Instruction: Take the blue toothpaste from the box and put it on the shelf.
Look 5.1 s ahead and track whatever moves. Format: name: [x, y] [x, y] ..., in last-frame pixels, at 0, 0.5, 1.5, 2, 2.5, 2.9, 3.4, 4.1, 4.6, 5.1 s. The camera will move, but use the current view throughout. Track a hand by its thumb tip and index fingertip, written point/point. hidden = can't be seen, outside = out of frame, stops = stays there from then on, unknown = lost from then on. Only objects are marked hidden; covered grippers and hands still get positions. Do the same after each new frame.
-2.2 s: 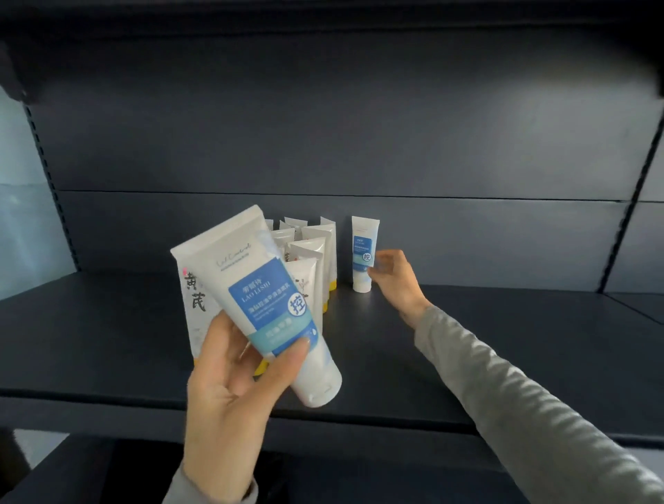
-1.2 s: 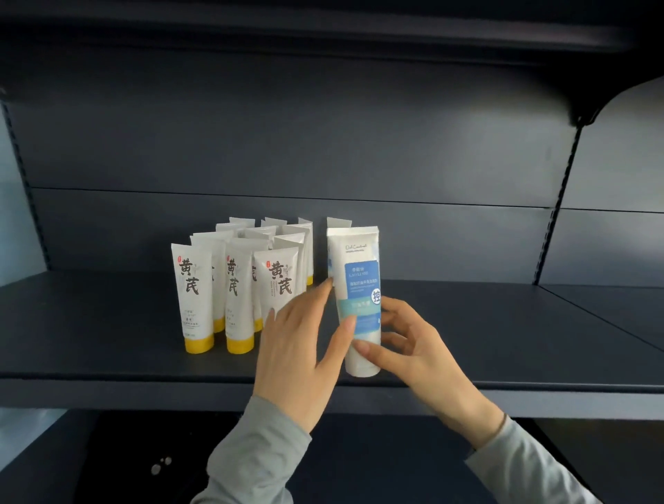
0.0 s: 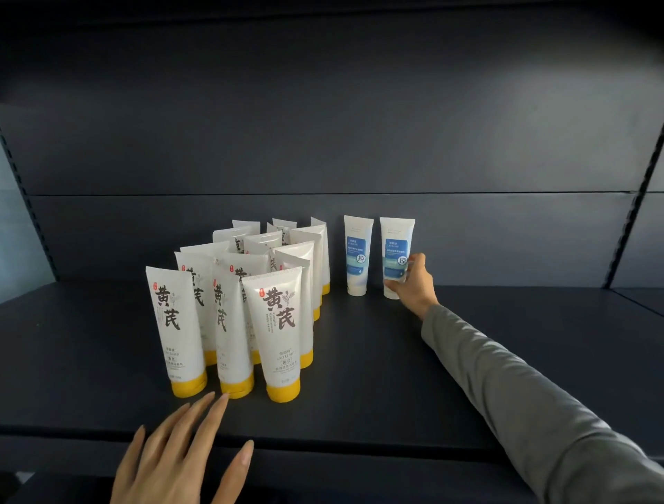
right hand: [385, 280]/[403, 263] [416, 284]/[433, 267] outside unknown

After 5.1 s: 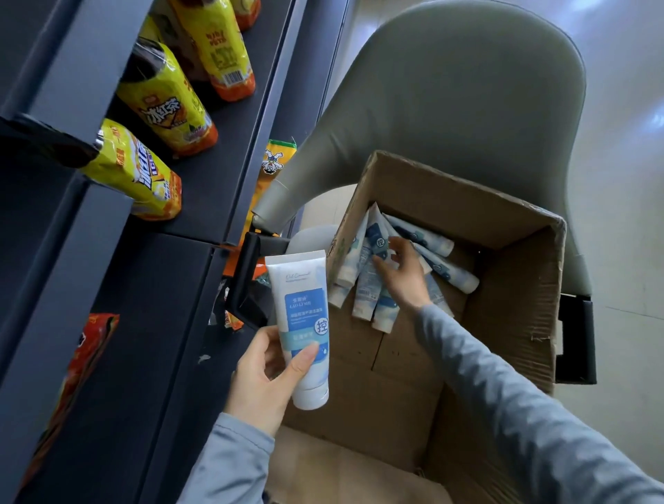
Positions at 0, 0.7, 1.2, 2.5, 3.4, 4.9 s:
white and blue tube: [303, 326] [290, 321] [236, 387] hidden hidden hidden
white and blue tube: [380, 239] [378, 247] [378, 309] hidden hidden hidden
left hand: [315, 350]/[304, 334] [305, 346]/[292, 329] [261, 405]/[237, 402] unknown
right hand: [373, 253]/[387, 239] [375, 261]/[385, 243] [371, 326]/[365, 303] unknown

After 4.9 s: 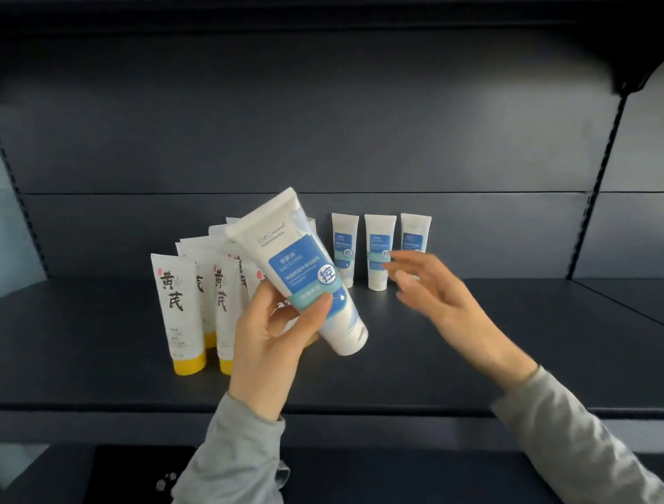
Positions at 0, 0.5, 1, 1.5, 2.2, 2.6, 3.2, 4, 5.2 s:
white and blue tube: [302, 272] [363, 309] [367, 257] [342, 258] [342, 259] [342, 259] [342, 259] hidden hidden
left hand: [331, 305]/[318, 271] [387, 330]/[371, 306] [266, 387]/[265, 363] [233, 416]/[226, 372] [220, 444]/[231, 354] [281, 447]/[287, 358] outside/[467, 475] outside outside
right hand: [399, 276]/[386, 256] [363, 364]/[365, 326] [356, 290]/[362, 272] [333, 283]/[347, 272] [349, 275]/[364, 266] [458, 354]/[474, 307] outside outside outside

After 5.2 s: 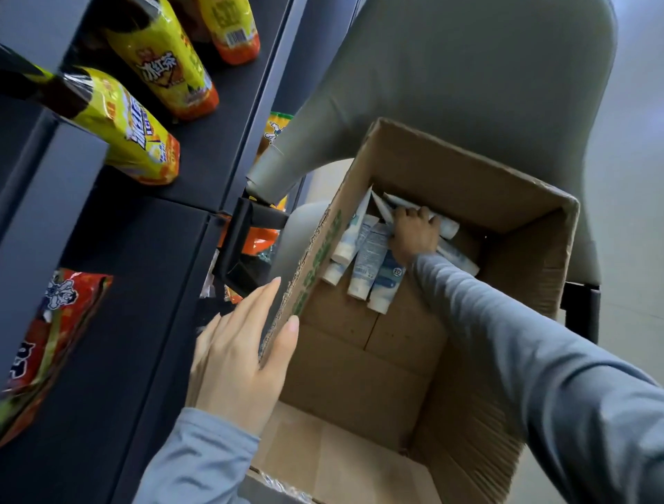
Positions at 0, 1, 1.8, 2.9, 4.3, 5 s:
white and blue tube: [399, 223] [335, 307] [301, 308] [239, 375] hidden hidden
white and blue tube: [456, 258] [456, 258] [431, 241] [406, 285] hidden hidden
left hand: [294, 325]/[287, 271] [341, 294]/[330, 280] [290, 292]/[293, 275] [250, 361]/[250, 318] unknown
right hand: [395, 229]/[401, 210] [335, 327]/[341, 302] [429, 267]/[440, 242] [407, 294]/[390, 250] unknown

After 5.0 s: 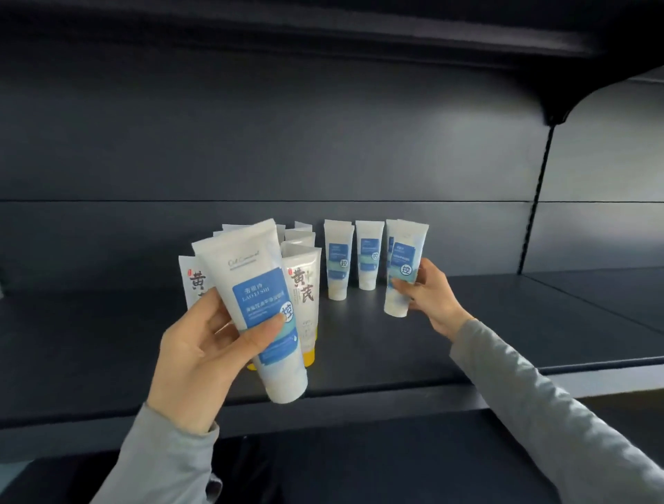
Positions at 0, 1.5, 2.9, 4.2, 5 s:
white and blue tube: [259, 310] [354, 286] [418, 255] [408, 261] [408, 261]
white and blue tube: [405, 268] [373, 260] stops
left hand: [274, 329]/[266, 288] [372, 303]/[348, 269] [353, 360]/[329, 320] [341, 389]/[316, 334] [434, 448]/[404, 371]
right hand: [390, 280]/[397, 264] [412, 272]/[399, 264] [399, 281]/[417, 262] [421, 289]/[432, 268] outside

